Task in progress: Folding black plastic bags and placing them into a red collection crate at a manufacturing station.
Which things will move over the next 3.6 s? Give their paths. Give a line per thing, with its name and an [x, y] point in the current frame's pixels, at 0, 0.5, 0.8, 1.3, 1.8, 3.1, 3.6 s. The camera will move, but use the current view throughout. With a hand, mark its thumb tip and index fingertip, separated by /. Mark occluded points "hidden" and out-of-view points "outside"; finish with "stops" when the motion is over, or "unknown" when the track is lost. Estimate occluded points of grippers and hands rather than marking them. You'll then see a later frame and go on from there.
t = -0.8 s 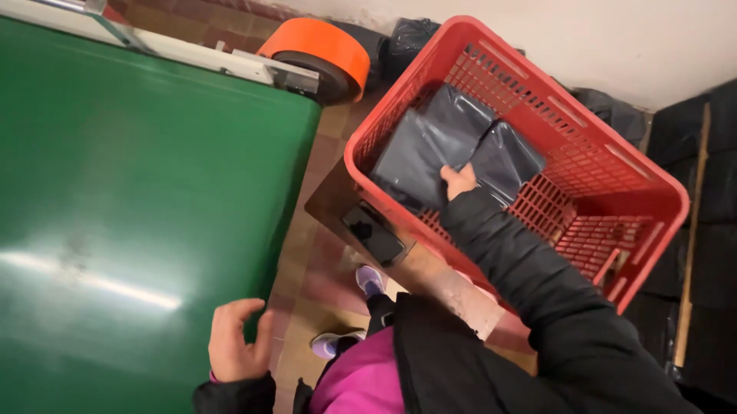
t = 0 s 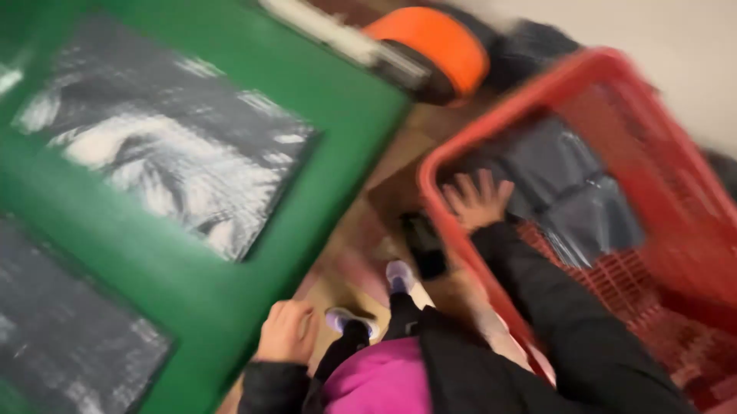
black plastic bag: [58, 322] [58, 322] [93, 355] [173, 368] [202, 315] [168, 356] [217, 325]
left hand: [312, 313]/[306, 306] [218, 410]/[176, 400] outside outside [50, 361]/[47, 361] outside [141, 354]/[169, 357]
right hand: [447, 218]/[446, 192] [404, 205]/[400, 192] outside [228, 360]/[223, 360] [104, 276]/[100, 268] [163, 379]/[143, 384] [226, 389]/[196, 395]

